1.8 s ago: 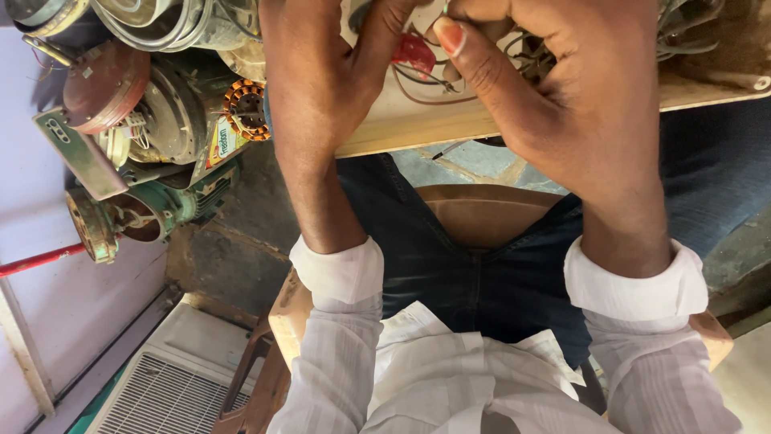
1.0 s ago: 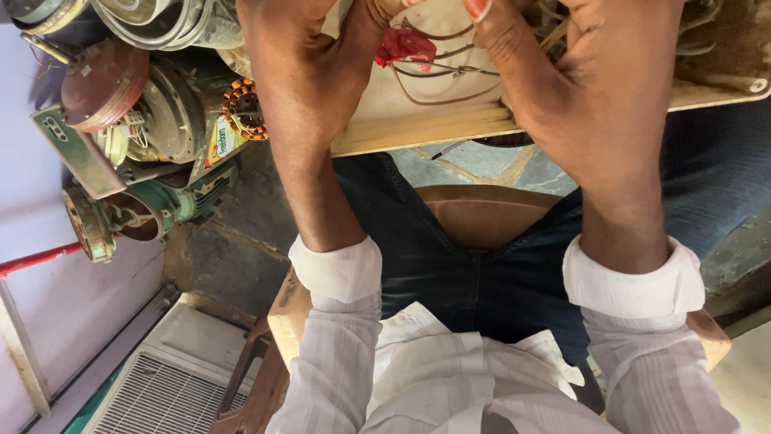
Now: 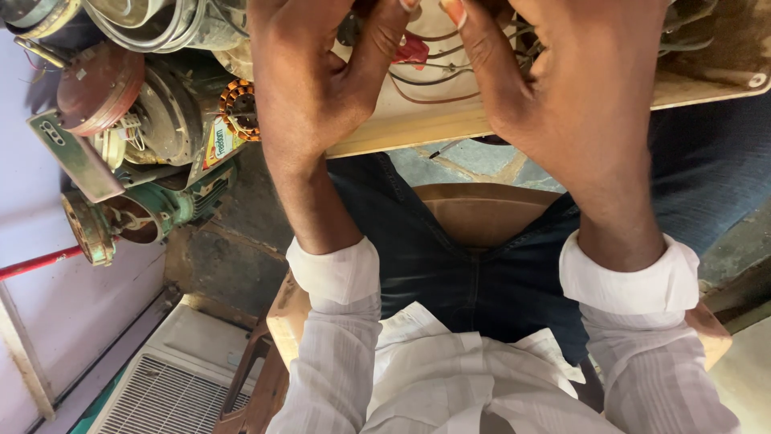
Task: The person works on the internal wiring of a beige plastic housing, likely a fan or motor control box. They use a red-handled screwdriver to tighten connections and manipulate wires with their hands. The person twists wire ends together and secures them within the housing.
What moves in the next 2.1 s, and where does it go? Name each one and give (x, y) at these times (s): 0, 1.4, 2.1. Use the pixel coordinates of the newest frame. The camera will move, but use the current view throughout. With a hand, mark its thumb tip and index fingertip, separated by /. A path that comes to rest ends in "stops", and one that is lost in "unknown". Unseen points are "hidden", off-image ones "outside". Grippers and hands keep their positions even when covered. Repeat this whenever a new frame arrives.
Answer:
black switch with red-taped wires: (408, 49) (390, 31) (393, 32)
right hand: (481, 25)/(478, 6) (505, 24)/(515, 11) (499, 27)/(494, 3)

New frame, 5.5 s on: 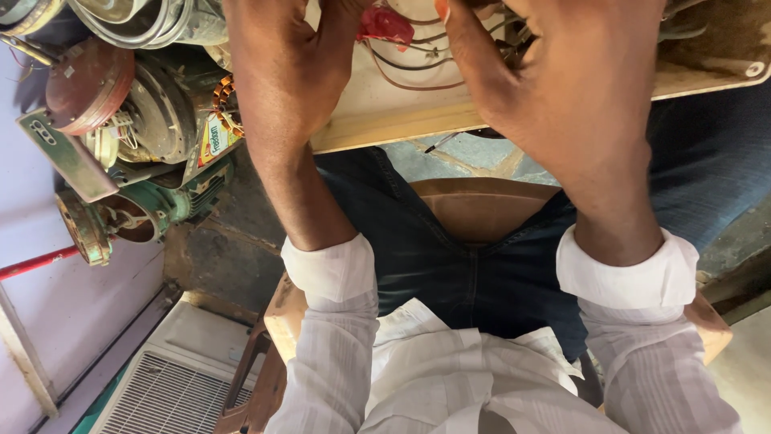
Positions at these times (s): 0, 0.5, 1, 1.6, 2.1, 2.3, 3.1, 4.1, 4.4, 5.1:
right hand: (477, 18)/(476, 3) (479, 19)/(465, 2) (472, 13)/(474, 12) (470, 14)/(468, 17) (476, 8)/(483, 3) (478, 11)/(484, 6) (491, 17)/(498, 2) (485, 7)/outside (470, 8)/outside (471, 13)/outside

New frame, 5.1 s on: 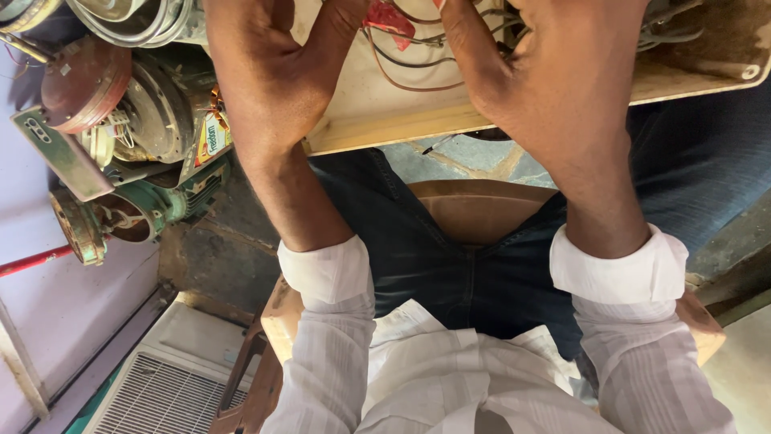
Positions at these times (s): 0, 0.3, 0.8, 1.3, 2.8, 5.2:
right hand: (473, 16)/outside (471, 22)/(464, 4) (470, 21)/(463, 3) (467, 19)/(465, 0) (460, 14)/outside outside

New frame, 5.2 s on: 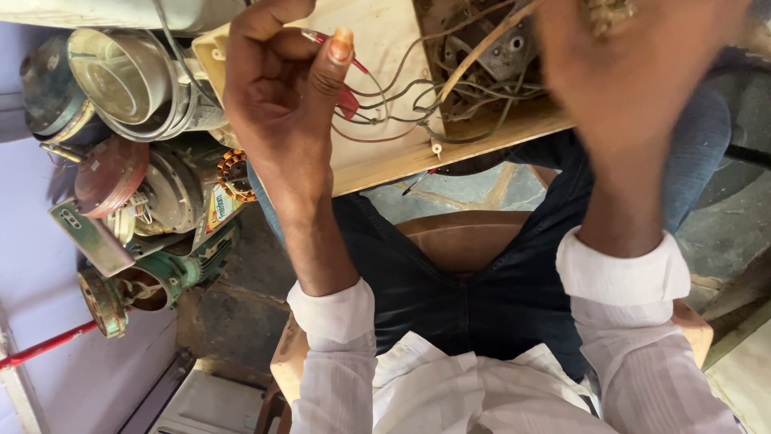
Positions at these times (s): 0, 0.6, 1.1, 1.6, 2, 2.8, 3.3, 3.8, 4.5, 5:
red-sleeved wire with small bulb tip: (337, 49) (360, 60) (359, 58) (347, 53) (350, 55) (354, 60) (365, 60) (365, 53) (358, 59) (368, 60)
left hand: (346, 48)/(308, 24) (360, 54)/(337, 58) (364, 53)/(338, 59) (346, 45)/(325, 52) (357, 47)/(334, 55) (345, 50)/(329, 48) (334, 46)/(346, 47) (328, 45)/(344, 45) (335, 49)/(350, 46) (353, 57)/(360, 49)
right hand: (574, 9)/outside (405, 96)/(406, 87) (403, 91)/(400, 86) (402, 86)/(391, 75) (400, 84)/(390, 78) (394, 93)/(393, 73) (400, 84)/(394, 76) (403, 82)/(398, 79) (388, 88)/(395, 66) (390, 82)/(392, 62)

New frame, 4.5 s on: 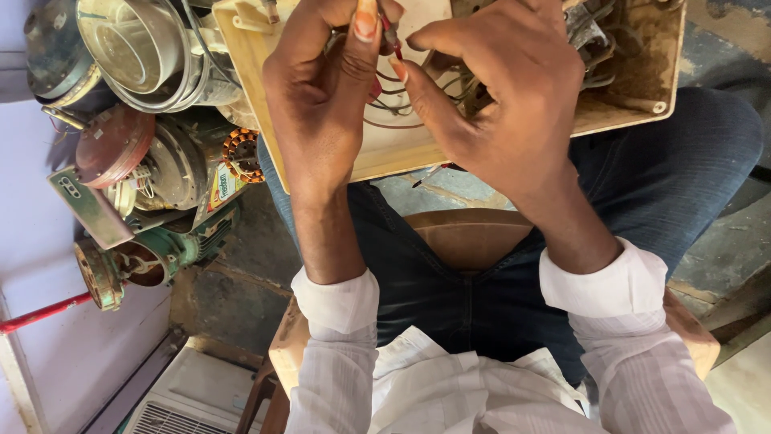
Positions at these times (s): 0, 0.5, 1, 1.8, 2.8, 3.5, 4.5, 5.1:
red-sleeved wire with small bulb tip: (392, 39) (402, 41) (406, 52) (409, 33) (409, 33) (399, 43) (392, 48) (394, 55)
left hand: (369, 26)/(383, 25) (387, 36)/(395, 28) (388, 38)/(396, 30) (418, 43)/(392, 26) (372, 32)/(378, 31) (381, 28)/(381, 46) (369, 26)/(369, 57) (374, 29)/(359, 36)
right hand: (419, 72)/(431, 49) (424, 66)/(428, 44) (433, 65)/(426, 41) (435, 70)/(434, 53) (431, 63)/(431, 48) (426, 77)/(429, 66) (414, 76)/(418, 67) (403, 82)/(420, 57)

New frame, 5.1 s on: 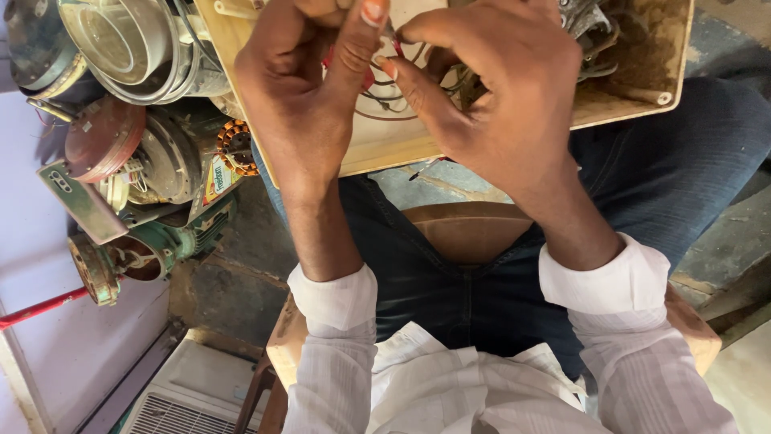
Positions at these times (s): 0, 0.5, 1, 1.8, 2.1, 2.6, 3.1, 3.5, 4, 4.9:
black switch with red-taped wires: (365, 76) (365, 76) (365, 76) (365, 76) (365, 76) (331, 58) (322, 55) (309, 48) (305, 49) (312, 52)
red-sleeved wire with small bulb tip: (395, 43) (389, 30) (391, 34) (403, 24) hidden hidden hidden hidden hidden hidden
left hand: (374, 15)/(358, 23) (349, 10)/(341, 20) (357, 9)/(340, 26) (290, 9)/outside (288, 39)/(286, 20) (321, 63)/(321, 23) (306, 43)/(299, 20) (300, 28)/(288, 27) (301, 25)/(290, 19) (311, 23)/(301, 23)
right hand: (405, 72)/(422, 46) (421, 65)/(424, 52) (428, 66)/(430, 65) (430, 49)/(426, 38) (428, 35)/(426, 27) (430, 31)/(430, 25) (441, 22)/(448, 35) (434, 48)/(446, 31) (420, 66)/(422, 35) (569, 2)/outside

